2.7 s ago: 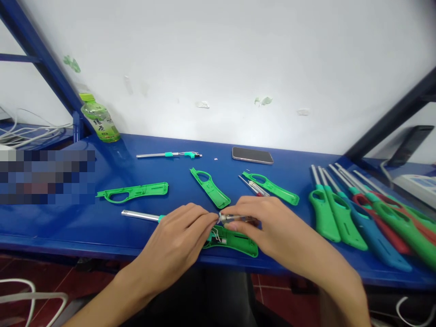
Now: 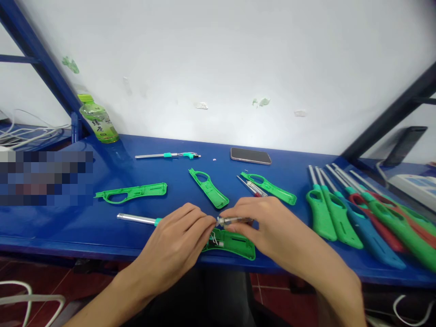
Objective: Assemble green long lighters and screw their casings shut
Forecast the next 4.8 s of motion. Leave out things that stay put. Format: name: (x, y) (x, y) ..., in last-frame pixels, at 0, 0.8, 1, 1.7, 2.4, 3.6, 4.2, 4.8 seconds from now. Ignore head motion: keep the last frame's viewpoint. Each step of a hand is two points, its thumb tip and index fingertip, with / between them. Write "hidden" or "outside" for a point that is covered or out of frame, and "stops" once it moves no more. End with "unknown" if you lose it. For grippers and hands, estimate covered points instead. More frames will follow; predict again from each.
green lighter body with metal tube: (217, 242) (217, 242) (218, 242) (217, 243) (217, 242) (216, 229) stops
left hand: (213, 226)/(218, 226) (210, 224)/(216, 222) (210, 223)/(216, 223) (210, 226)/(216, 228) (201, 237)/(205, 225) (208, 238)/(209, 230) (209, 238)/(218, 224) (209, 238)/(222, 220)
right hand: (227, 223)/(217, 225) (226, 220)/(219, 223) (227, 221)/(219, 227) (225, 225)/(214, 226) (229, 231)/(223, 224) (231, 226)/(225, 226) (241, 225)/(224, 227) (241, 222)/(226, 231)

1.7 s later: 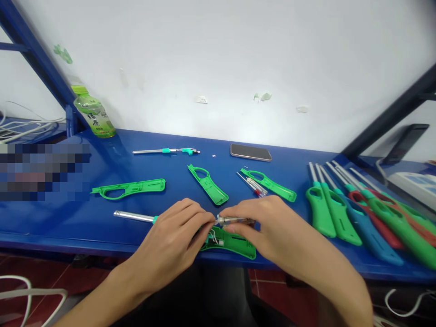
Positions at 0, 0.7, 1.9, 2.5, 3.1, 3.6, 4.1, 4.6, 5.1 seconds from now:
green lighter body with metal tube: (217, 240) (216, 239) (216, 226) stops
left hand: (210, 223)/(216, 224) (200, 233)/(204, 222) (207, 235)/(208, 226) (208, 235)/(218, 221) (209, 235)/(222, 217) (210, 233)/(218, 220) stops
right hand: (225, 222)/(214, 222) (229, 228)/(223, 220) (230, 222)/(225, 223) (241, 222)/(223, 223) (240, 219)/(225, 228) (240, 219)/(224, 222) (240, 217)/(225, 228) (237, 220)/(226, 225) (237, 221)/(227, 227)

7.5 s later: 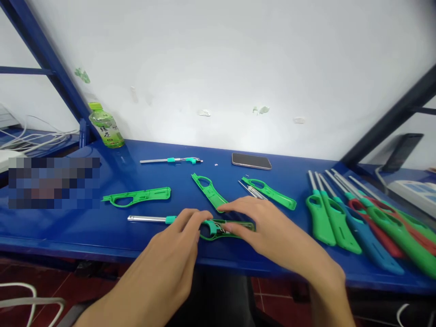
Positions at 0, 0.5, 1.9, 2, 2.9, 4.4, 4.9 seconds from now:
green casing half: (211, 193) (211, 193) (211, 193) (211, 193) (213, 195) (241, 192) (232, 205)
left hand: (191, 240)/(214, 216) (191, 226)/(200, 224) (197, 223)/(205, 227) (197, 222)/(205, 227) (207, 231)/(207, 228) (209, 227)/(211, 226) (196, 214)/(203, 198)
right hand: (223, 225)/(216, 210) (217, 233)/(212, 218) (215, 234)/(209, 224) (215, 234)/(209, 224) (226, 200)/(217, 200) (260, 187)/(250, 178) (252, 196)/(242, 189)

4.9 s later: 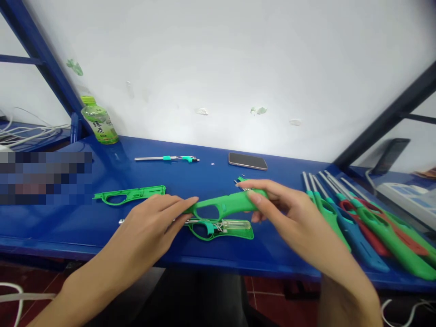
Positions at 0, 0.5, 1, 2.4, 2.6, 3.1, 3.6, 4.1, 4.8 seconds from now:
green lighter body with metal tube: (217, 229) (217, 229) (218, 233) (217, 235) (219, 236) (221, 226) (225, 227) (220, 225) (226, 219)
green casing half: (228, 204) (219, 217) (220, 226) (220, 228) (222, 230) (223, 220) (226, 220) (221, 218) (229, 224)
left hand: (192, 213)/(199, 197) (183, 213)/(191, 208) (185, 222)/(194, 220) (176, 222)/(197, 219) (173, 224)/(194, 225) (181, 210)/(190, 208) (188, 219)/(200, 214) (191, 222)/(200, 220) (189, 219)/(203, 204)
right hand: (248, 195)/(238, 188) (234, 225)/(229, 210) (240, 236)/(232, 220) (240, 235)/(231, 222) (241, 239)/(233, 225) (226, 234)/(231, 233) (231, 228)/(228, 231) (226, 226)/(223, 229) (221, 229)/(230, 225)

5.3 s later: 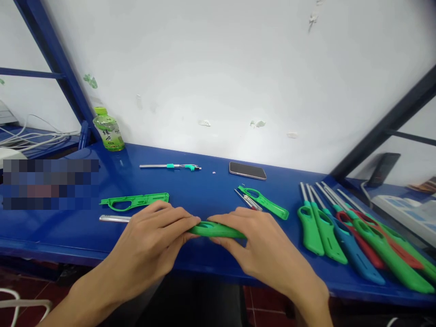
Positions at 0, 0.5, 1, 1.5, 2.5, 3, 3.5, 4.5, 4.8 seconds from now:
green lighter body with metal tube: (221, 228) (226, 217) (233, 225) (228, 228) (218, 227) (212, 228) (212, 228) (201, 234) (199, 232)
green casing half: (223, 233) (227, 222) (234, 230) (229, 232) (219, 223) (214, 221) (214, 221) (203, 230) (201, 229)
left hand: (192, 224)/(202, 224) (181, 218)/(187, 192) (184, 229)/(194, 220) (185, 223)/(199, 227) (199, 232)/(208, 221) (194, 226)/(201, 220) (197, 236)/(201, 224) (202, 236)/(203, 219) (203, 235)/(205, 218)
right hand: (214, 234)/(207, 230) (229, 225)/(217, 212) (234, 232)/(219, 218) (225, 235)/(224, 243) (219, 227)/(225, 241) (220, 221)/(220, 229) (222, 227)/(246, 244) (256, 203)/(257, 204) (255, 199)/(255, 205)

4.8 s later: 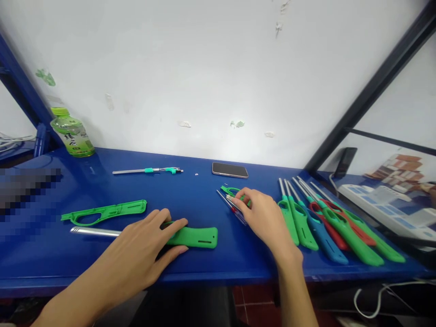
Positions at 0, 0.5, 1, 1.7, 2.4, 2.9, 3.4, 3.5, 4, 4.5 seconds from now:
tiny screw: hidden hidden hidden hidden hidden hidden (226, 183) (226, 184) (235, 208) (214, 226)
right hand: (236, 199)/(237, 205) (226, 184)/(228, 178) (232, 184)/(233, 181) (226, 199)/(228, 196) (227, 184)/(228, 180) (227, 185)/(228, 180) (225, 185)/(226, 179) (225, 184)/(225, 179) (234, 197)/(234, 207) (215, 222)/(220, 234)

